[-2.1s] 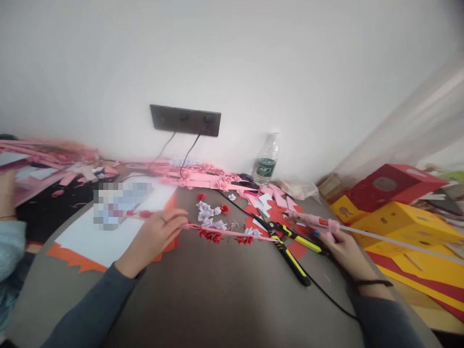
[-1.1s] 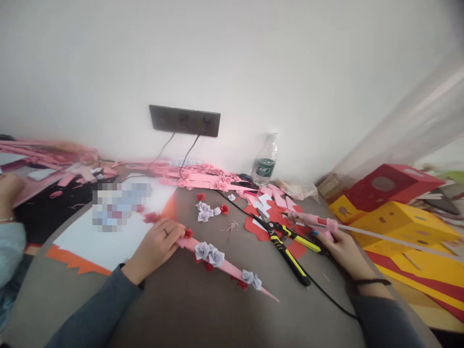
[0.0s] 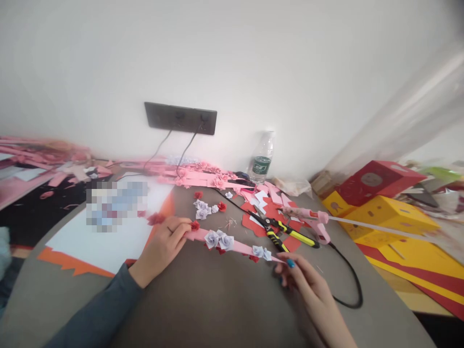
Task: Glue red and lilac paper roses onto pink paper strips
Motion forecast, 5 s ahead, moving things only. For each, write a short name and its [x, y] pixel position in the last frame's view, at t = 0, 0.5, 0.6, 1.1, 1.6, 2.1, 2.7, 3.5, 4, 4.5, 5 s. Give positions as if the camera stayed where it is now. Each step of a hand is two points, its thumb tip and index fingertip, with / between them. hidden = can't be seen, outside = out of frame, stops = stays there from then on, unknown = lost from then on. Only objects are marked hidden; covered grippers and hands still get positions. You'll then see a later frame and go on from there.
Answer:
pink paper strip with roses: [216, 242] [213, 244] [213, 245] [212, 244] [214, 253] [222, 252] [223, 253] [219, 255] [218, 260] [219, 257] [220, 257]
pink hot glue gun: [312, 217] [312, 217] [312, 217] [312, 217] [312, 217] [312, 217] [312, 217] [311, 216] [313, 218] [339, 208] [305, 206]
red paper rose: [199, 195] [199, 195] [199, 195] [197, 191] [197, 196] [176, 241] [180, 244] [179, 247] [181, 252] [189, 251] [189, 249]
left hand: [183, 231]/[190, 233] [185, 236]/[193, 224] [184, 217]/[189, 211] [196, 195]/[199, 197] [194, 197]/[196, 197] [169, 241]/[178, 235] [175, 241]/[179, 243] [174, 240]/[179, 246] [179, 244]/[184, 253] [187, 245]/[190, 253] [187, 242]/[191, 250]
right hand: [287, 261]/[276, 258] [276, 260]/[270, 260] [276, 261]/[270, 260] [277, 263]/[271, 262] [282, 264]/[282, 265] [286, 261]/[286, 261] [285, 260]/[286, 259] [313, 222]/[319, 219] [309, 226]/[312, 229] [324, 217]/[330, 224] [294, 219]/[315, 238]

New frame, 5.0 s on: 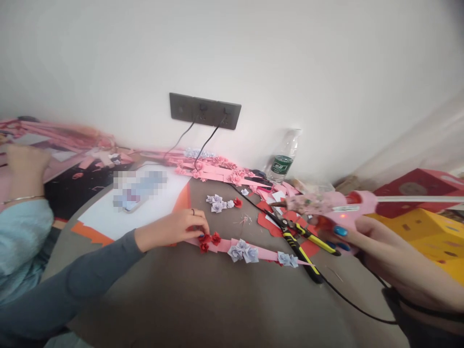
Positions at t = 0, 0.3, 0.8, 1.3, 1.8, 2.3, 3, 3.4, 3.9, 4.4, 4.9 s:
pink paper strip with roses: [236, 249] [235, 250] [232, 262] [233, 260] [236, 249] stops
pink hot glue gun: [341, 207] [247, 211] [221, 223] [227, 218] [223, 212] [220, 213] [221, 216] [288, 176] [336, 214] [335, 221] [337, 222]
red paper rose: [206, 238] [192, 232] [183, 230] [183, 251] [189, 236] stops
left hand: [205, 231]/[208, 239] [190, 226]/[193, 230] [179, 228]/[183, 228] [179, 246]/[179, 255] [185, 232]/[188, 236] [186, 234]/[188, 237] [186, 233]/[188, 238] [187, 233]/[186, 237] [189, 230]/[186, 236] stops
right hand: [326, 220]/[344, 243] [250, 225]/[275, 231] [225, 232]/[247, 231] [231, 228]/[257, 227] [227, 221]/[245, 221] [224, 221]/[247, 216] [225, 225]/[247, 221] [269, 191]/[294, 202] [329, 220]/[341, 233] [338, 236]/[342, 233] [318, 272]/[309, 266]

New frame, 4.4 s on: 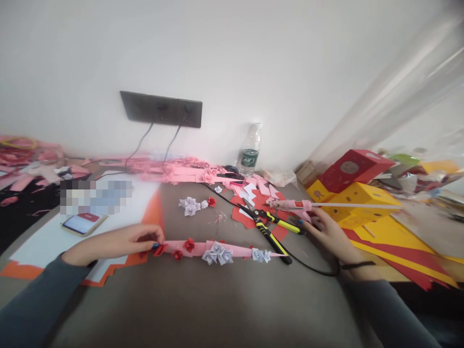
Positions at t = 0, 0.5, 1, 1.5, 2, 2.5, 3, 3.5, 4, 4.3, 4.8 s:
red paper rose: [159, 249] [159, 251] [159, 249] [162, 240] [178, 244] [180, 244] stops
left hand: [160, 243]/[158, 249] [160, 243]/[157, 248] [158, 245]/[159, 248] [160, 237]/[162, 241] [170, 238]/[173, 244] [174, 238]/[178, 242] [179, 240]/[183, 246] [179, 240]/[184, 244] [181, 241]/[183, 250] [181, 241]/[185, 248] [171, 263]/[182, 247]
right hand: [300, 219]/[303, 215] [286, 257]/[278, 253] [281, 256]/[278, 259] [280, 254]/[277, 256] stops

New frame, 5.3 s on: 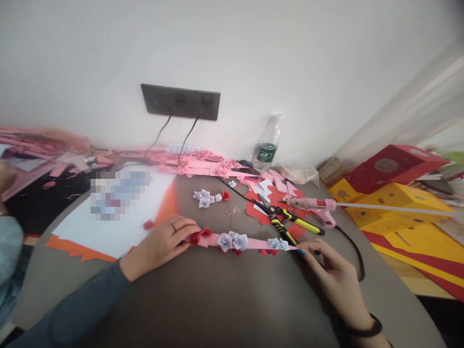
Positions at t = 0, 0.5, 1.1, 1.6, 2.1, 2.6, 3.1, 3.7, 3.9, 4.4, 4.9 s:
red paper rose: [196, 235] [196, 233] [195, 226] [195, 227] [194, 227] [194, 227] [193, 228] [191, 231] [189, 231] stops
left hand: [188, 237]/[199, 231] [187, 235]/[200, 229] [185, 229]/[197, 224] [185, 230]/[197, 224] [185, 231]/[197, 226] [185, 232]/[197, 226] [184, 234]/[196, 227] [183, 237]/[194, 228] [183, 236]/[193, 229] [180, 237]/[191, 230] [178, 238]/[190, 231]
right hand: [300, 249]/[298, 252] [300, 244]/[295, 244] [291, 243]/[291, 228] [257, 247]/[268, 226] [261, 246]/[265, 232] [263, 245]/[265, 234] [263, 242]/[265, 232] [261, 242]/[261, 233] [258, 241]/[259, 230] stops

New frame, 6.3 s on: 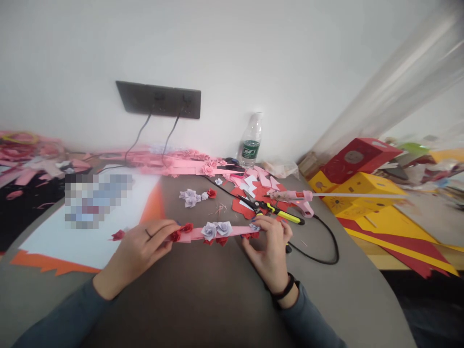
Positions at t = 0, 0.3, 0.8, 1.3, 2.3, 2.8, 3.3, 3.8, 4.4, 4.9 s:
left hand: [166, 234]/[179, 228] [169, 231]/[179, 226] [171, 233]/[182, 229] [171, 229]/[181, 226] [174, 225]/[184, 221] stops

